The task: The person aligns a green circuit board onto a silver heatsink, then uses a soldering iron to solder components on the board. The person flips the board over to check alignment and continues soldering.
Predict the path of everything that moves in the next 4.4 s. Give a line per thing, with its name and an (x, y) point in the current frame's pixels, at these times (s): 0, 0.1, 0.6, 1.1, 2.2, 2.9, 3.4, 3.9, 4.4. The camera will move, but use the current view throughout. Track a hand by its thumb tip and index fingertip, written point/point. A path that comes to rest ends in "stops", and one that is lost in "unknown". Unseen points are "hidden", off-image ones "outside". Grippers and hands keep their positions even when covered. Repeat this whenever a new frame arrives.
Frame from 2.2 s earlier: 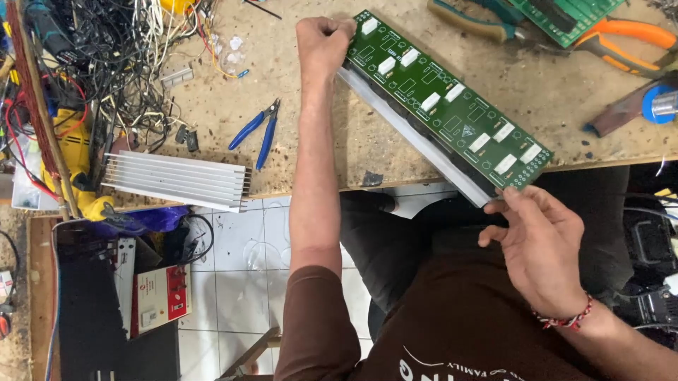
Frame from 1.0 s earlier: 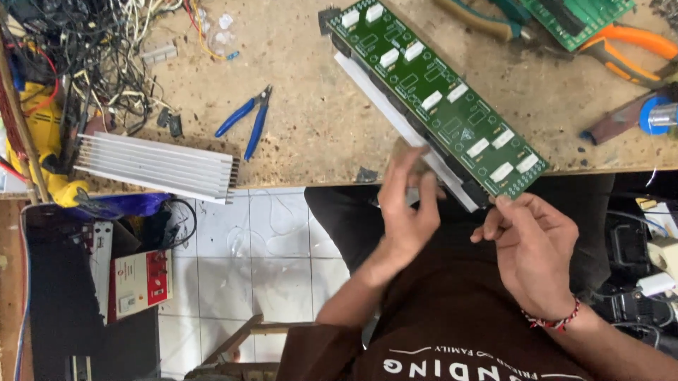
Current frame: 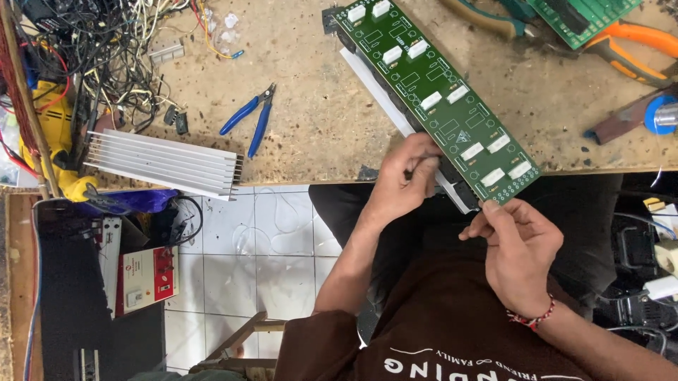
green circuit board with white resistors: (438, 101) (436, 100) (432, 98) (431, 97) (422, 100) stops
left hand: (435, 158)/(441, 148) (406, 149)/(416, 142) (423, 142)/(373, 73) (419, 133)/(378, 87) (346, 81)/(308, 54) (349, 56)/(320, 31) (366, 76)/(367, 58) (367, 74)/(359, 48) (373, 117)/(342, 82)
right hand: (488, 203)/(483, 224) (487, 204)/(483, 225) (485, 204)/(485, 226) (489, 204)/(485, 221) (400, 114)/(419, 46) (402, 115)/(414, 48) (400, 114)/(411, 51) (400, 115)/(411, 50) (406, 108)/(415, 47)

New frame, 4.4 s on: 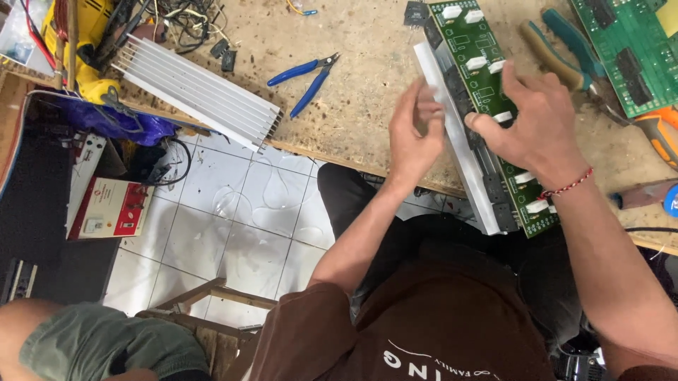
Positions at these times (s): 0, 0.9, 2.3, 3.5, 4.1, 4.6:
green circuit board with white resistors: (495, 114) (494, 111) (485, 119) (508, 113) (478, 115) (473, 112)
long silver heatsink: (459, 140) (459, 140) (459, 140) (503, 128) (479, 133) (476, 128)
left hand: (438, 118)/(421, 75) (456, 92)/(448, 96) (434, 146)/(430, 121) (466, 101)/(466, 69) (487, 91)/(467, 66) (482, 90)/(458, 69)
right hand: (475, 119)/(503, 66) (475, 120)/(507, 67) (456, 124)/(498, 68) (520, 208)/(541, 158) (526, 245)/(547, 219) (560, 198)/(592, 166)

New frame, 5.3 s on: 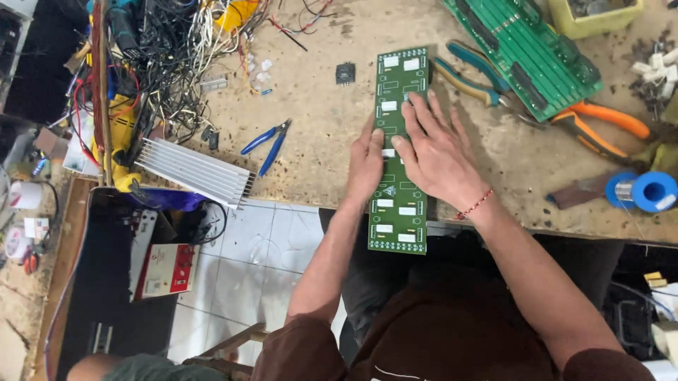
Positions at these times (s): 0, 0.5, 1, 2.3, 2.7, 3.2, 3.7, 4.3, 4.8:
green circuit board with white resistors: (399, 148) (399, 152) (401, 149) (408, 153) (408, 152) (385, 148) (382, 140) (382, 144) (375, 146)
long silver heatsink: hidden hidden hidden (437, 159) (440, 160) (404, 172) (388, 167) (386, 173) (375, 181)
left hand: (382, 130)/(382, 109) (375, 129)/(373, 106) (380, 128)/(378, 101) (460, 194)/(398, 137) (428, 204)/(398, 135) (370, 208)/(385, 133) (338, 191)/(379, 131) (376, 194)/(360, 144) (362, 191)/(357, 151)
right hand: (396, 140)/(406, 108) (400, 160)/(405, 126) (401, 160)/(409, 126) (495, 202)/(490, 175) (455, 208)/(459, 181) (443, 154)/(453, 123) (474, 123)/(480, 101) (468, 170)/(494, 157) (392, 174)/(396, 159)

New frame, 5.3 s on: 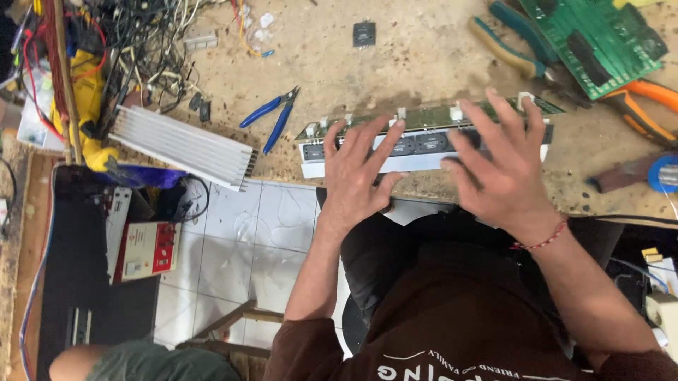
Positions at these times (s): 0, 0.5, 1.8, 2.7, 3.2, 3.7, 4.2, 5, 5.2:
green circuit board with white resistors: (424, 119) (434, 115) (440, 117) (434, 126) (423, 140) (421, 141) (421, 135) (425, 138) (427, 133)
long silver heatsink: (422, 160) (433, 151) (436, 153) (437, 167) (429, 178) (428, 179) (419, 174) (426, 175) (429, 171)
left hand: (406, 171)/(402, 122) (450, 169)/(461, 128) (489, 121)/(487, 111) (382, 158)/(377, 130) (253, 162)/(287, 108) (264, 151)/(281, 107) (280, 135)/(293, 95) (297, 133)/(320, 108) (295, 129)/(321, 106)
right hand: (444, 156)/(452, 139) (548, 137)/(559, 96) (524, 135)/(550, 117) (570, 121)/(548, 92) (564, 132)/(549, 87) (559, 129)/(537, 91) (557, 127)/(542, 93) (548, 152)/(555, 111) (529, 160)/(555, 104)

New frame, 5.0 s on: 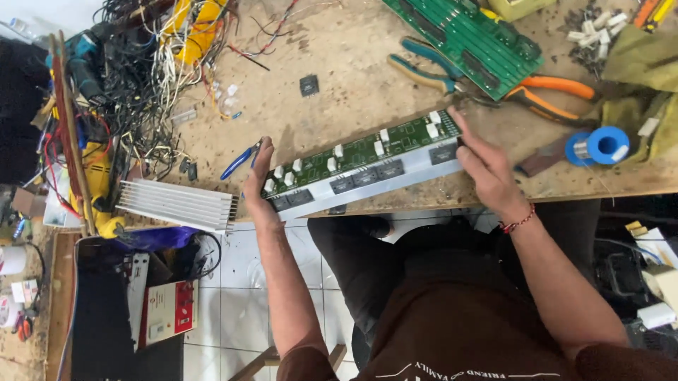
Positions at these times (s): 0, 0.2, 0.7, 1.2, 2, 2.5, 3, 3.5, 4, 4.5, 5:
green circuit board with white resistors: (358, 155) (359, 150) (359, 147) (349, 151) (311, 169) (374, 135) (357, 151) (358, 149) (363, 146) stops
long silver heatsink: (367, 185) (369, 182) (368, 179) (363, 180) (328, 196) (391, 167) (366, 183) (364, 180) (369, 177) stops
left hand: (252, 171)/(273, 147) (252, 168)/(275, 146) (227, 176)/(260, 143) (207, 191)/(240, 146) (251, 222)/(237, 181) (257, 221)/(243, 177) (264, 211)/(255, 167) (266, 195)/(259, 159) (271, 189)/(261, 159) (440, 167)/(430, 122) (425, 162)/(440, 139)
right hand: (460, 146)/(456, 113) (445, 156)/(452, 107) (438, 148)/(443, 114) (447, 145)/(454, 106) unknown

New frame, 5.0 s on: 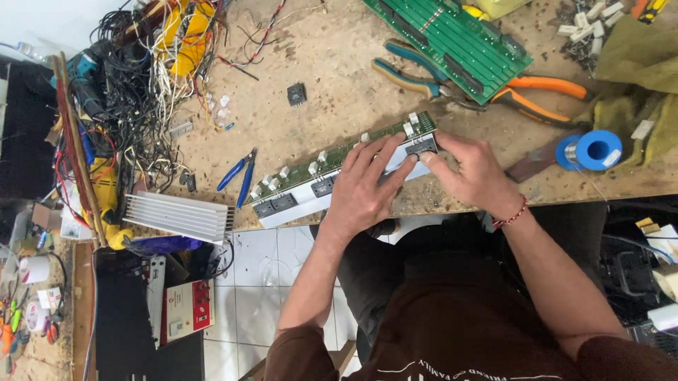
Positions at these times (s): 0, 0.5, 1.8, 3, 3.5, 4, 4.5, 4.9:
left hand: (404, 179)/(417, 156) (410, 152)/(410, 119) (428, 165)/(406, 117) (419, 161)/(403, 122) (422, 170)/(405, 120) (418, 172)/(407, 123) (408, 198)/(400, 124) (352, 195)/(321, 154)
right hand: (425, 155)/(420, 139) (427, 161)/(418, 137) (427, 158)/(423, 132) (450, 134)/(433, 152) (432, 147)/(442, 175) (424, 156)/(433, 134) (413, 180)/(423, 124) (415, 166)/(417, 117)

